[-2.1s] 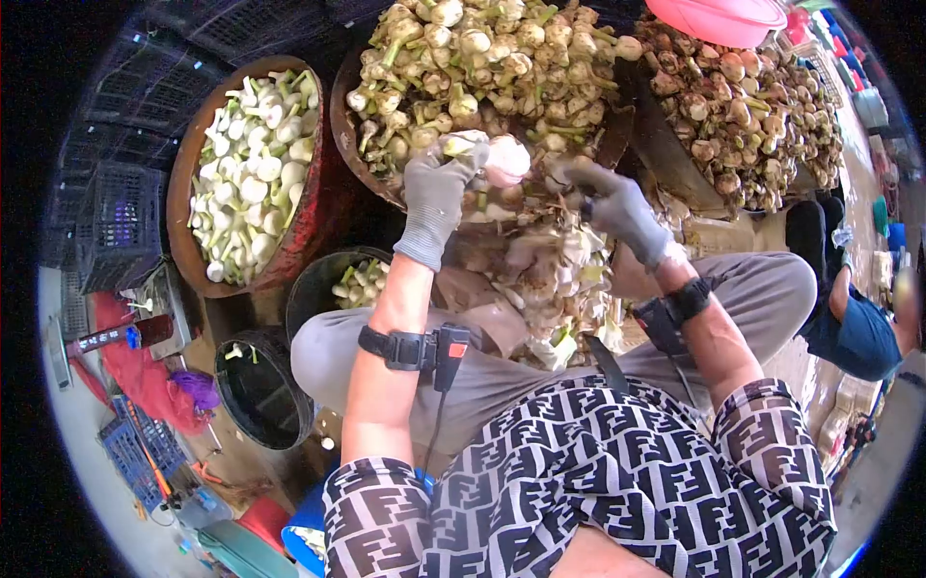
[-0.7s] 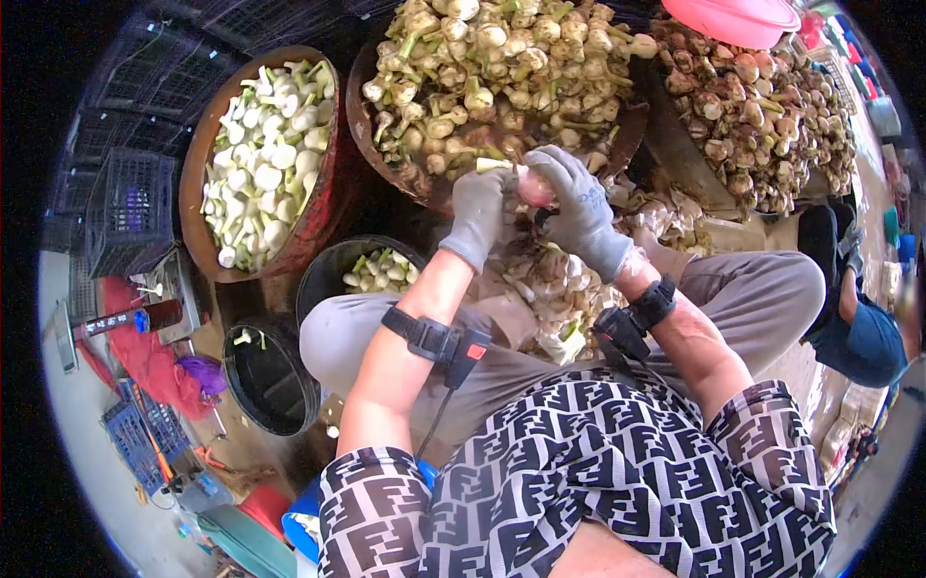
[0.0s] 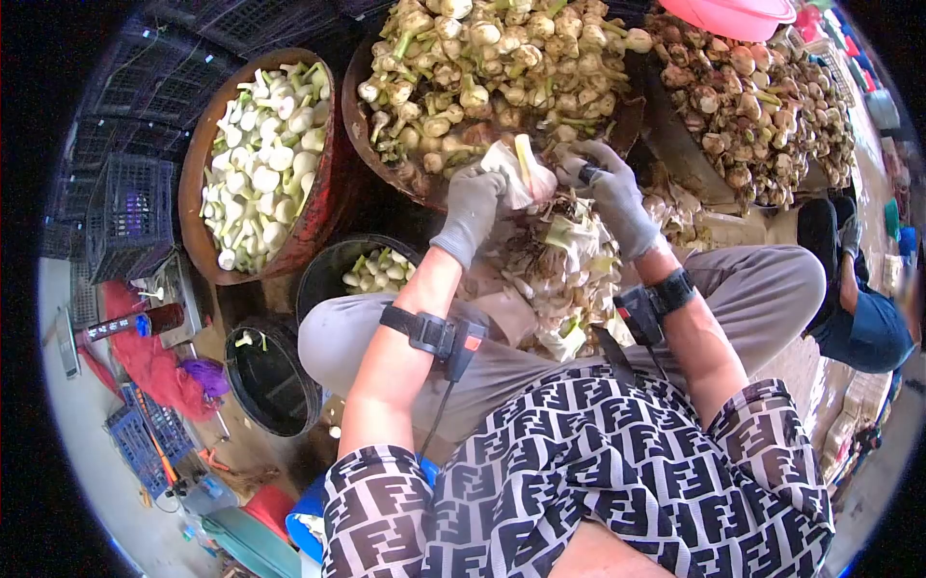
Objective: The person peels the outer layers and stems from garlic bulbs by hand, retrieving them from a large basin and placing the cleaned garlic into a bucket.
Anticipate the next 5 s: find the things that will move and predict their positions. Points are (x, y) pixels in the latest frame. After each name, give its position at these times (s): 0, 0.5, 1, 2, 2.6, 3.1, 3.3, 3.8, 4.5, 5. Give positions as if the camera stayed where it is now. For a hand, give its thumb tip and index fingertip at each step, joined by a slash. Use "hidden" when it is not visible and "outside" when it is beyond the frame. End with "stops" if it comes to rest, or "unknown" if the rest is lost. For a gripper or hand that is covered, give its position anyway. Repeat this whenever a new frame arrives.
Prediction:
pink-streaked garlic bulb: (534, 179) (555, 215) (567, 255) (572, 161) (557, 180) (572, 181) (569, 179) (257, 110) stops
left hand: (503, 180)/(510, 179) (531, 210)/(543, 206) (508, 218)/(522, 220) (614, 202)/(604, 168) (544, 184)/(536, 165) (541, 199)/(547, 191) (558, 217)/(541, 190) (339, 96)/(378, 84) (500, 171)/(479, 109) (524, 172)/(493, 126)
right hand: (564, 166)/(561, 156) (569, 206)/(573, 188) (632, 251)/(613, 223) (635, 181)/(621, 172) (613, 190)/(602, 177) (590, 197)/(587, 174) (602, 187)/(595, 172) (547, 156)/(541, 150) (523, 139)/(521, 142) (522, 144)/(518, 147)

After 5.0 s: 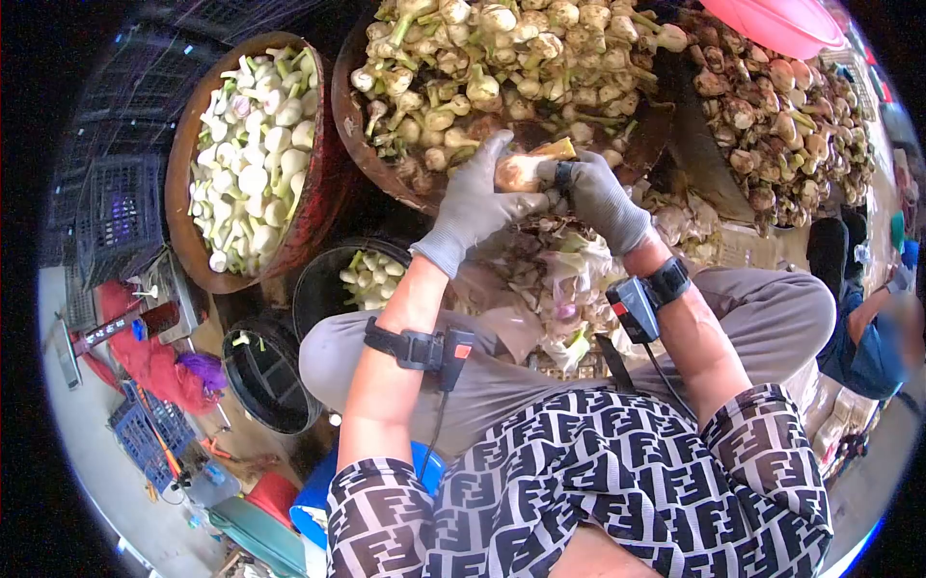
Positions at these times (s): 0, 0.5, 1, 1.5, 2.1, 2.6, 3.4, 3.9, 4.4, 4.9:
white garlic bulb: (521, 172) (505, 158) (494, 177) (429, 139) hidden hidden hidden hidden hidden hidden
large white garlic bulb: hidden hidden hidden hidden hidden (511, 162) (515, 179) (494, 178) (515, 198) (475, 146)
left hand: (542, 199)/(507, 138) (476, 141)/(513, 153) (491, 159)/(483, 155) (412, 150)/(422, 140) (320, 131)/(348, 113) (519, 191)/(473, 114) (493, 149)/(521, 147) (461, 143)/(499, 147) (518, 176)/(502, 173) (418, 147)/(432, 128)
right hand: (542, 167)/(537, 168) (542, 177)/(535, 161) (548, 197)/(535, 186) (670, 236)/(664, 224) (506, 161)/(501, 159) (534, 141)/(516, 127) (557, 183)/(550, 176) (544, 204)/(531, 187) (576, 205)/(573, 194) (692, 226)/(688, 222)

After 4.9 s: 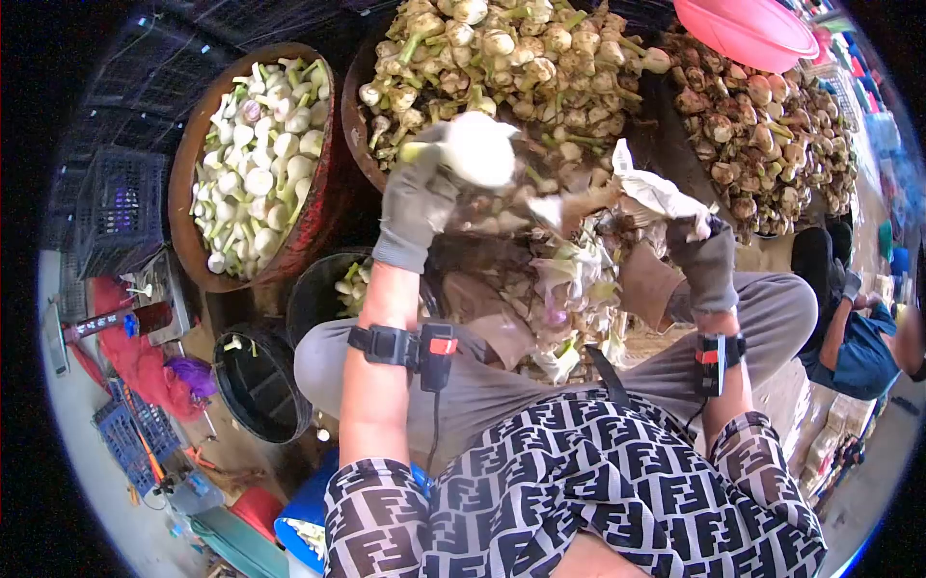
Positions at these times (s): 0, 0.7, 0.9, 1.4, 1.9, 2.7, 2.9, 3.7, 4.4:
large white garlic bulb: (477, 150) (485, 160) (438, 132) (487, 154) (472, 158) hidden hidden hidden hidden
garlic bulb with green stem: hidden hidden hidden hidden hidden hidden hidden (516, 168) (493, 168)
left hand: (427, 148)/(440, 133) (441, 149)/(462, 148) (402, 135)/(428, 129) (454, 150)/(479, 144) (443, 153)/(462, 149) (297, 128)/(335, 106) (327, 112)/(351, 101) (541, 195)/(510, 139) (461, 136)/(500, 154)
right hand: (673, 225)/(669, 222) (559, 146)/(550, 155) (549, 131)/(537, 130) (523, 149)/(518, 156) (585, 106)/(572, 114) (462, 181)/(452, 180) (496, 161)/(487, 160) (537, 151)/(533, 163) (525, 176)/(519, 160)

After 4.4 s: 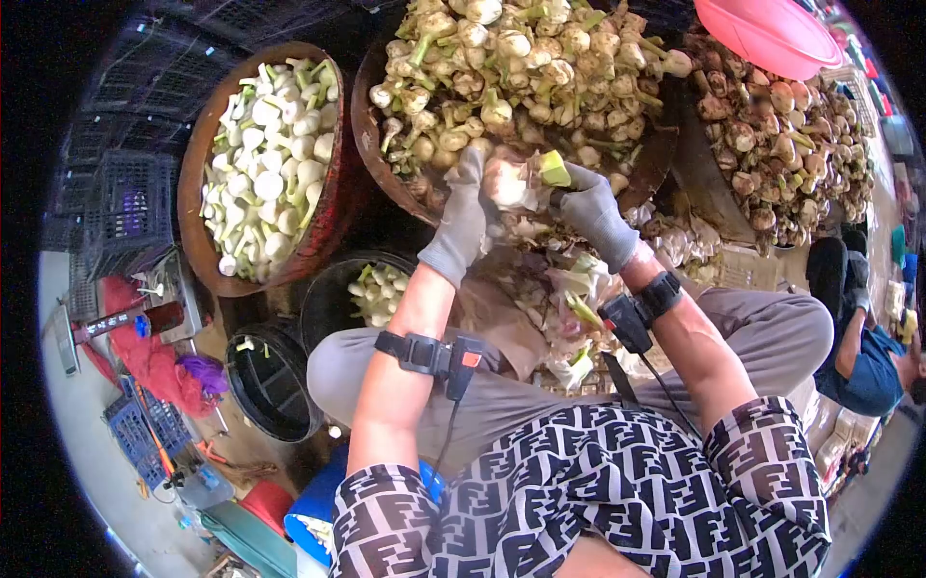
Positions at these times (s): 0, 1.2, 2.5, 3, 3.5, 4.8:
garlic bulb with green stem: (509, 181) (529, 189) hidden hidden hidden hidden
small garlic bulb with green stem: hidden hidden (496, 150) (525, 182) (521, 176) (549, 227)
left hand: (476, 148)/(516, 166) (506, 174)/(510, 167) (509, 167)/(470, 124) (547, 200)/(528, 160) (504, 155)/(523, 164) (539, 206)/(540, 199)
right hand: (543, 190)/(537, 172) (608, 223)/(612, 201) (517, 138)/(509, 138) (548, 172)/(543, 167) (547, 188)/(542, 173) (576, 205)/(582, 187)

